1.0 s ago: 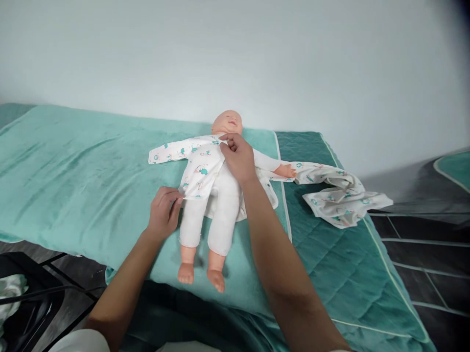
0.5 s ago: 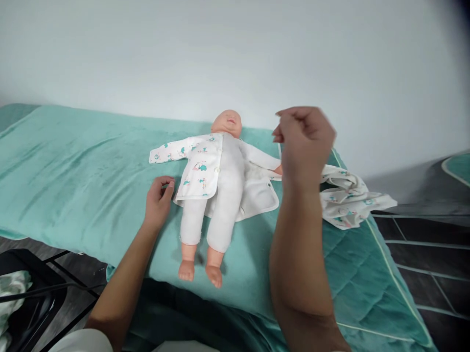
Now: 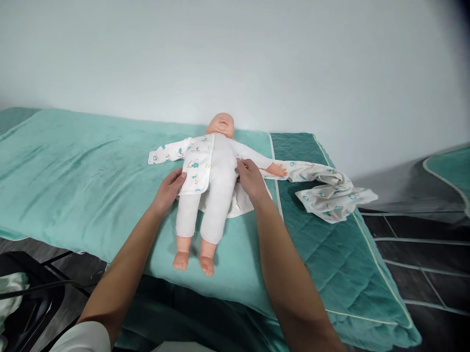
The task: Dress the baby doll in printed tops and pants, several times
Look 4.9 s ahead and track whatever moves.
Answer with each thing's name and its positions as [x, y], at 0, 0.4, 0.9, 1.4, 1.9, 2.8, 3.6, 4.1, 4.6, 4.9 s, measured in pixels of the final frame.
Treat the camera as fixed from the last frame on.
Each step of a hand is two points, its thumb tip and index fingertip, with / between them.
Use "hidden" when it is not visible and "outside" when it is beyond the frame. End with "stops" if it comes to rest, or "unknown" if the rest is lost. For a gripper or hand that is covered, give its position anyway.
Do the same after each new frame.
baby doll: [213, 181] [204, 179] [202, 179] [204, 161] [200, 155] [195, 156] [197, 178] [197, 178] [204, 184] [207, 185]
printed baby top: [197, 163] [188, 164] [184, 164] [236, 193] [237, 191] [246, 175] [219, 162] [202, 165] [204, 166] [207, 168]
left hand: [186, 172]/[189, 169] [177, 178]/[182, 173] [172, 188]/[171, 182] [245, 162]/[254, 158] [242, 154]/[251, 150] [229, 153]/[234, 151] [204, 137]/[210, 136] [168, 171]/[171, 168] [177, 200]/[179, 187] [179, 200]/[183, 192]
right hand: [237, 159]/[237, 169] [223, 164]/[230, 172] [231, 167]/[232, 171] [274, 171]/[275, 160] [255, 168]/[259, 170] [318, 145]/[308, 154] [225, 188]/[217, 175] [219, 186]/[216, 166] [227, 195]/[231, 189] [233, 197]/[236, 193]

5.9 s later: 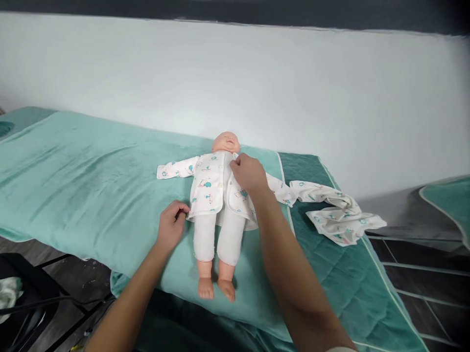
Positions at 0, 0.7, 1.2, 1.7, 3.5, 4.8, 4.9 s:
baby doll: [222, 198] [222, 198] [222, 198] [222, 198] [226, 185] [231, 181] [231, 181]
printed baby top: [220, 183] [218, 184] [220, 185] [219, 184] [227, 172] stops
left hand: [182, 214]/[189, 215] [192, 217]/[195, 209] [197, 221]/[203, 216] [165, 179]/[166, 165] [207, 159]/[213, 162] [210, 175]/[211, 169] [214, 179]/[215, 171]
right hand: [234, 162]/[236, 167] [218, 162]/[224, 168] [228, 159]/[232, 166] [216, 184]/[225, 187] unknown

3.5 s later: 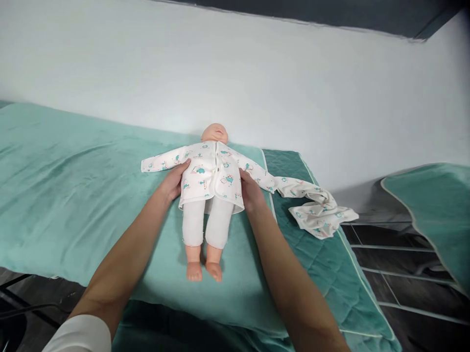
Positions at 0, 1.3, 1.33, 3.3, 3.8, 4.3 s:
printed baby top: [211, 172] [192, 230] stops
printed baby pants: [320, 209] [320, 209] [320, 209] [298, 213] [223, 252] [252, 232]
left hand: [191, 159]/[197, 162] [193, 177]/[195, 170] [197, 181]/[199, 172] [287, 260]/[300, 204] [240, 208]/[242, 196] [256, 259]/[235, 224]

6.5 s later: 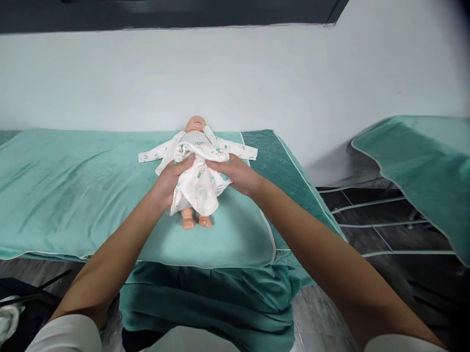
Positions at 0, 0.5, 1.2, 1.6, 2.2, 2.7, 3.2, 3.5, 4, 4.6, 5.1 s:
printed baby pants: [199, 180] [200, 222] [200, 225] [203, 223] [202, 203] [202, 186] [194, 184] [192, 181] [192, 182] [188, 187] [192, 184]
left hand: [199, 157]/[210, 159] [207, 209]/[207, 210] [207, 214]/[204, 216] [211, 208]/[210, 212] [211, 185]/[204, 188] [209, 166]/[203, 170] [197, 164]/[191, 169] [195, 157]/[190, 164] [193, 168]/[190, 170] [187, 162]/[184, 168] [192, 176]/[193, 172]
right hand: [205, 166]/[197, 160] [204, 222]/[199, 215] [206, 217]/[206, 214] [210, 213]/[203, 212] [212, 194]/[214, 196] [215, 174]/[219, 175] [214, 168]/[216, 166] [188, 164]/[193, 166] [195, 156]/[198, 162] [185, 175]/[186, 173] [188, 163]/[191, 165]

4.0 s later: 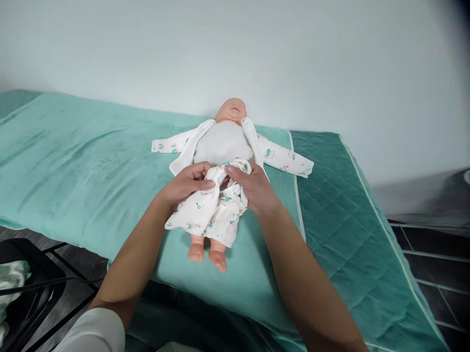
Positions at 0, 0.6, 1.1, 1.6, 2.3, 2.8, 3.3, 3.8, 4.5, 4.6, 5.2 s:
printed baby pants: [211, 203] [205, 208] [210, 205] [205, 206] [208, 211] [212, 232] [221, 250] [207, 250] [202, 235] [199, 232] [195, 227]
left hand: [218, 184]/[212, 181] [211, 172]/[203, 176] [213, 194]/[216, 184] [209, 181]/[203, 179] [201, 178]/[205, 181] [201, 223]/[205, 224] [214, 270]/[213, 267] [185, 265]/[183, 260] [179, 213]/[176, 211] [179, 206]/[176, 205] [185, 191]/[183, 186]
right hand: [225, 167]/[225, 173] [203, 190]/[205, 184] [211, 174]/[214, 174] [208, 192]/[208, 190] [205, 203]/[201, 193] [211, 205]/[206, 202] [217, 211]/[206, 210] [210, 220]/[210, 218] [203, 225]/[208, 217] [202, 224]/[206, 217] [206, 221]/[209, 215]

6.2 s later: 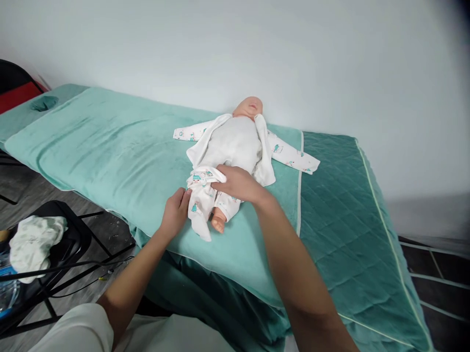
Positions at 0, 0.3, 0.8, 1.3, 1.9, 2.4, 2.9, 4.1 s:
printed baby top: [200, 143] [200, 143] [200, 143] [200, 143] [200, 143] [200, 143] [200, 143] [267, 158]
printed baby pants: [206, 198] [203, 197] [201, 193] [208, 187] [206, 196] [210, 189] [215, 192] [215, 192]
left hand: [191, 190]/[184, 204] [190, 179]/[186, 191] [192, 163]/[190, 172] [193, 162]/[191, 171] [189, 189]/[187, 199] [191, 175]/[189, 181] [185, 163]/[187, 164] [185, 135]/[180, 135]
right hand: [213, 183]/[214, 180] [212, 192]/[213, 187] [216, 182]/[211, 178] [219, 173]/[218, 169] [210, 188]/[211, 181] [216, 177]/[214, 177] [238, 155]/[238, 159] [300, 168]/[304, 170]

